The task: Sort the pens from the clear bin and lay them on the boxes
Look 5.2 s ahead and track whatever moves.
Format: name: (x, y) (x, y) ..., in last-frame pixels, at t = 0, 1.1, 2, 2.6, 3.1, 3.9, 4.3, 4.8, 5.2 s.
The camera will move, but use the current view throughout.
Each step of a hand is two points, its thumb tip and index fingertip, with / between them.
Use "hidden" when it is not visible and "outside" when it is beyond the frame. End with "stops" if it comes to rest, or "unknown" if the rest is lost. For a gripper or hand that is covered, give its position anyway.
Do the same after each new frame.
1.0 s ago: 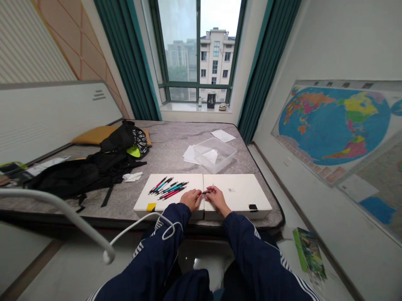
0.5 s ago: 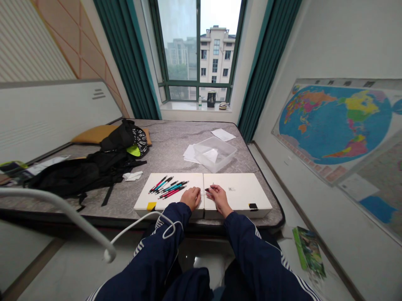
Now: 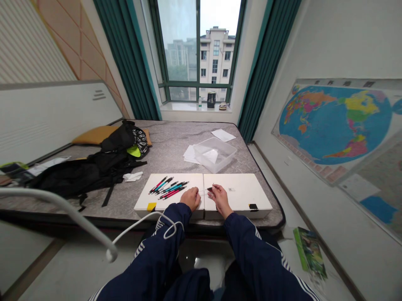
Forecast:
right hand: (212, 187)/(214, 186) (216, 185)/(217, 185) (211, 190)/(211, 190) (207, 193)/(204, 190) (202, 195)/(202, 192) (214, 193)/(211, 190) (216, 189)/(214, 189) (204, 190)/(204, 190) (215, 184)/(215, 185)

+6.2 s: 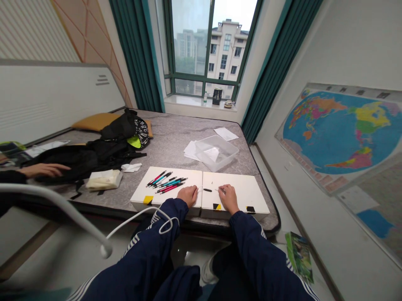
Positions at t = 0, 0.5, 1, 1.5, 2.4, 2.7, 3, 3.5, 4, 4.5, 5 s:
red pen barrel: hidden hidden hidden hidden hidden hidden (207, 200) (196, 212) (198, 208) (205, 207) (205, 213)
left hand: (198, 190)/(196, 192) (197, 190)/(196, 193) (197, 190)/(196, 192) (199, 190)/(199, 190) (197, 189)/(196, 191) (199, 189)/(198, 191) (208, 200)/(211, 202) (202, 212)/(203, 208) (205, 209)/(204, 204) (203, 200)/(202, 202) (202, 204)/(207, 210)
right hand: (220, 190)/(219, 189) (223, 189)/(221, 188) (223, 189)/(221, 189) (213, 191)/(211, 192) (217, 193)/(217, 190) (214, 189)/(214, 191) (209, 196)/(207, 200) (220, 185)/(221, 186) (230, 188)/(230, 192) (212, 209)/(212, 207) (211, 210)/(209, 208)

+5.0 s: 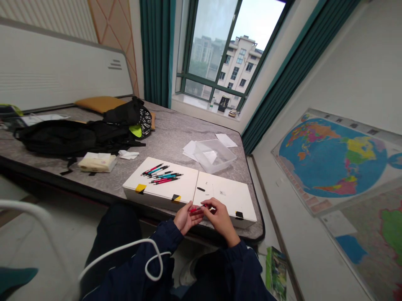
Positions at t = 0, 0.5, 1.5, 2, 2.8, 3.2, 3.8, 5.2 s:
red pen barrel: (195, 210) (198, 208) (199, 205) (198, 202) (195, 207) (191, 204) (188, 204) (221, 186)
left hand: (193, 202)/(197, 207) (196, 201)/(200, 206) (198, 191)/(199, 195) (194, 191)/(194, 198) (191, 196)/(186, 208) (186, 194)/(181, 207) (182, 194)/(178, 207) (199, 181)/(200, 190)
right hand: (203, 208)/(201, 205) (207, 201)/(205, 199) (203, 205)/(196, 211) (207, 204)/(203, 213) (203, 206)/(201, 214) (200, 210)/(202, 209) (204, 206)/(204, 206) (221, 184)/(219, 185)

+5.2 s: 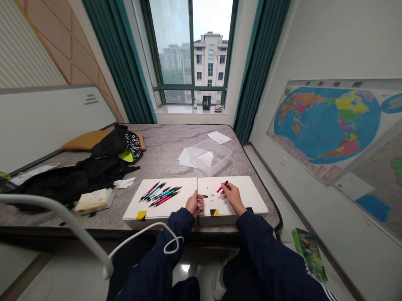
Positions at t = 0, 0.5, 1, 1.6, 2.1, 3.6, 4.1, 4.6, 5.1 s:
red pen barrel: (222, 187) (223, 195) stops
left hand: (199, 189)/(202, 198) (192, 186)/(195, 189) unknown
right hand: (222, 185)/(221, 186) (222, 192)/(221, 188) (227, 189)/(224, 193) (227, 189)/(224, 194) (227, 189)/(225, 194) (230, 193)/(228, 197) stops

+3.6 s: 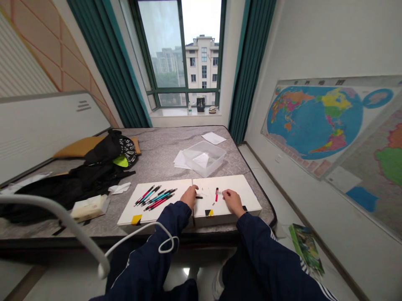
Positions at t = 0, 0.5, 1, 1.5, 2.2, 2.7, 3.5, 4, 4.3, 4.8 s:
left hand: (194, 195)/(198, 191) (186, 195)/(188, 192) (185, 199)/(187, 194) (185, 199)/(189, 193) (192, 200)/(193, 196) (192, 198)/(192, 196) stops

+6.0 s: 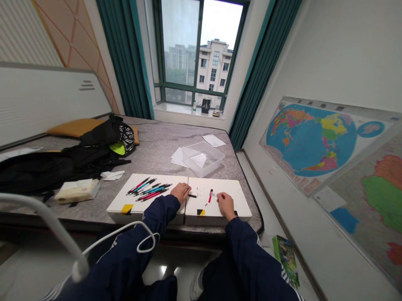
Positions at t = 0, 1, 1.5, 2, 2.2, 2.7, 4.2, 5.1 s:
red pen with black grip: hidden (157, 192) (168, 192) (174, 195) (175, 198) (190, 225) (201, 251) (196, 263)
left hand: (190, 189)/(191, 191) (163, 192)/(163, 191) (171, 192)/(172, 192) (178, 197)/(179, 194) (180, 199)/(181, 197) (192, 229)/(196, 224) (201, 258)/(200, 254) (193, 270)/(193, 269)
right hand: (219, 194)/(217, 198) (219, 194)/(217, 198) (219, 194)/(217, 198) (195, 197)/(196, 203) (186, 199)/(188, 209) (196, 217)/(200, 234) (214, 245)/(215, 257) (214, 253)/(208, 251)

